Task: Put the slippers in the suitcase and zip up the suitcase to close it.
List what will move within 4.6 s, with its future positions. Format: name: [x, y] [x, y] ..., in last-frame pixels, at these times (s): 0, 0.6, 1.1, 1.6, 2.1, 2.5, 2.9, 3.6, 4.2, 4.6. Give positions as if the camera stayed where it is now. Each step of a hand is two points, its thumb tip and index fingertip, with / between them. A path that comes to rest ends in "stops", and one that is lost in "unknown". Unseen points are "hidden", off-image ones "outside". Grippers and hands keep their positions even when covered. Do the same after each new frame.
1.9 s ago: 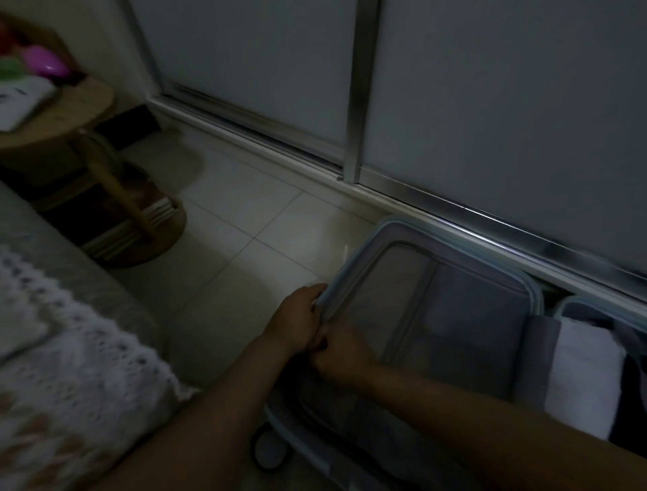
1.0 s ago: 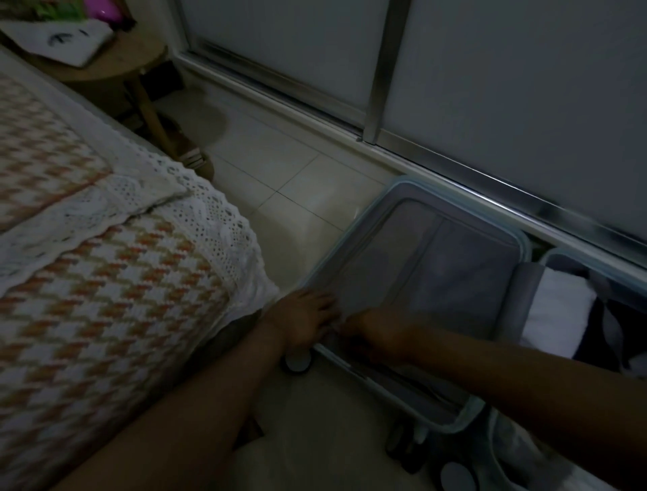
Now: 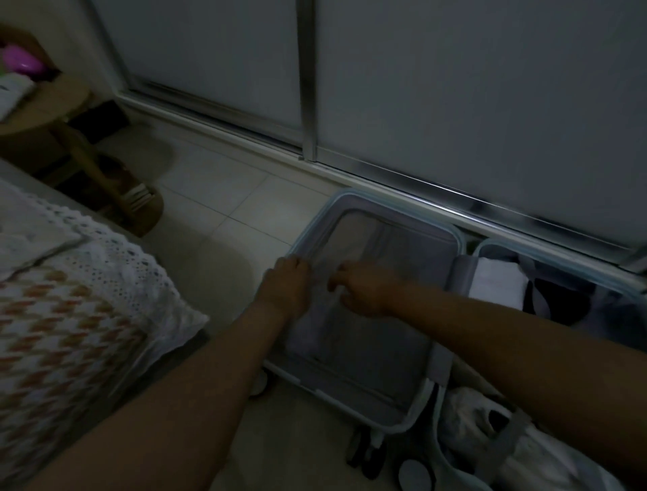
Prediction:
pale blue ribbed hard-shell suitcase: [430, 339] [414, 332] [452, 343] outside [627, 420] [613, 414] [642, 428] outside [637, 408] [628, 417]
left hand: [307, 289]/[305, 263] [284, 286]/[276, 290] [364, 199]/[374, 224] outside outside [612, 384]/[568, 294] [643, 392]/[556, 296] [504, 378]/[475, 339] [447, 403]/[441, 401] [425, 395]/[433, 392]
right hand: [339, 298]/[329, 286] [296, 270]/[283, 255] [407, 209]/[390, 207] outside outside outside outside [568, 405]/[580, 347] outside/[522, 371] outside/[509, 411]

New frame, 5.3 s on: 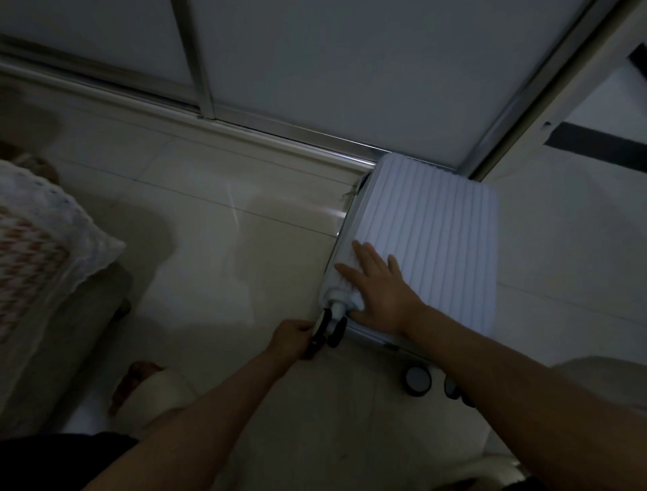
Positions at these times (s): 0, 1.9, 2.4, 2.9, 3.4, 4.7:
pale blue ribbed hard-shell suitcase: [414, 258] [419, 259] [417, 259] [415, 259] [408, 258] [352, 249]
left hand: [319, 329]/[320, 341] [358, 314]/[385, 269] [357, 319]/[388, 270] [351, 314]/[387, 275] [336, 306]/[373, 268] [254, 293]/[255, 302]
right hand: [347, 313]/[340, 262] [342, 333]/[341, 343] [345, 339]/[339, 347] unknown

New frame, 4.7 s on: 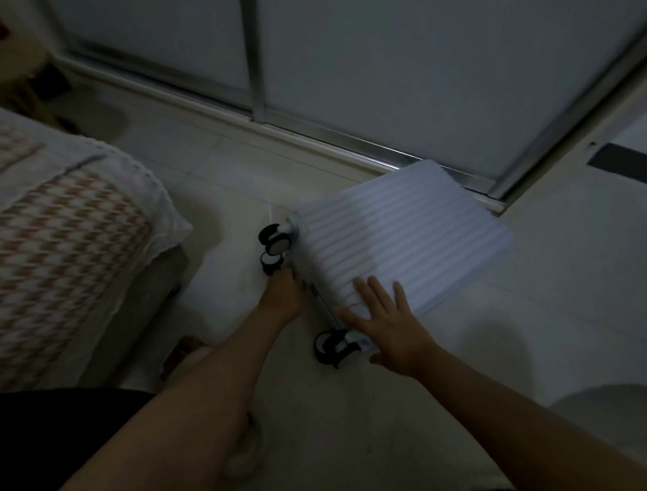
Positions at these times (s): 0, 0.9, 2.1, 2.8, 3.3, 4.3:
pale blue ribbed hard-shell suitcase: [394, 248] [391, 238] [401, 244] [395, 240] [384, 226] [346, 235]
left hand: [298, 282]/[300, 290] [317, 319]/[313, 318] [331, 258]/[326, 263] [381, 324]/[392, 254] [406, 274]/[415, 214] [360, 274]/[366, 221]
right hand: [373, 359]/[343, 304] [354, 327]/[342, 300] [364, 349]/[367, 351] [418, 319]/[422, 328] [455, 279]/[460, 290] [389, 291]/[394, 277]

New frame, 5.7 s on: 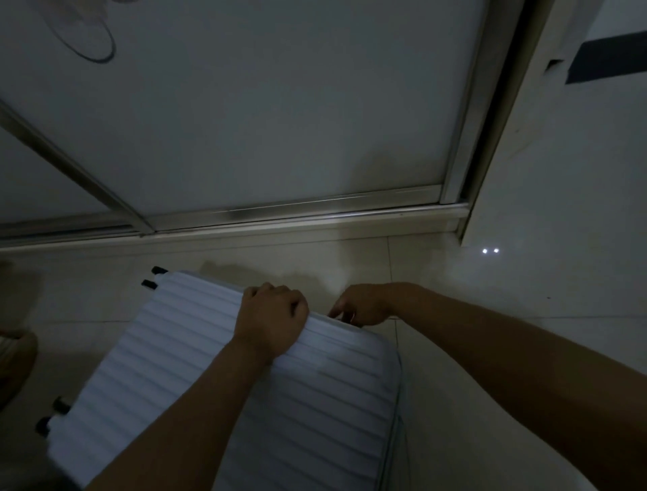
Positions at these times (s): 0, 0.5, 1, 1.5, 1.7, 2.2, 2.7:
pale blue ribbed hard-shell suitcase: [238, 390] [234, 405] [225, 402] [225, 418] [236, 381] [244, 374] [237, 372]
left hand: [301, 300]/[301, 310] [405, 384]/[386, 341] [406, 346]/[386, 294] outside/[347, 438] [370, 473]/[366, 364] [348, 461]/[338, 362] [274, 460]/[259, 374]
right hand: [349, 326]/[330, 318] [397, 332]/[401, 332] [410, 425]/[414, 415] outside/[407, 472] [427, 454]/[425, 432] [367, 470]/[380, 475] [281, 484]/[304, 480]

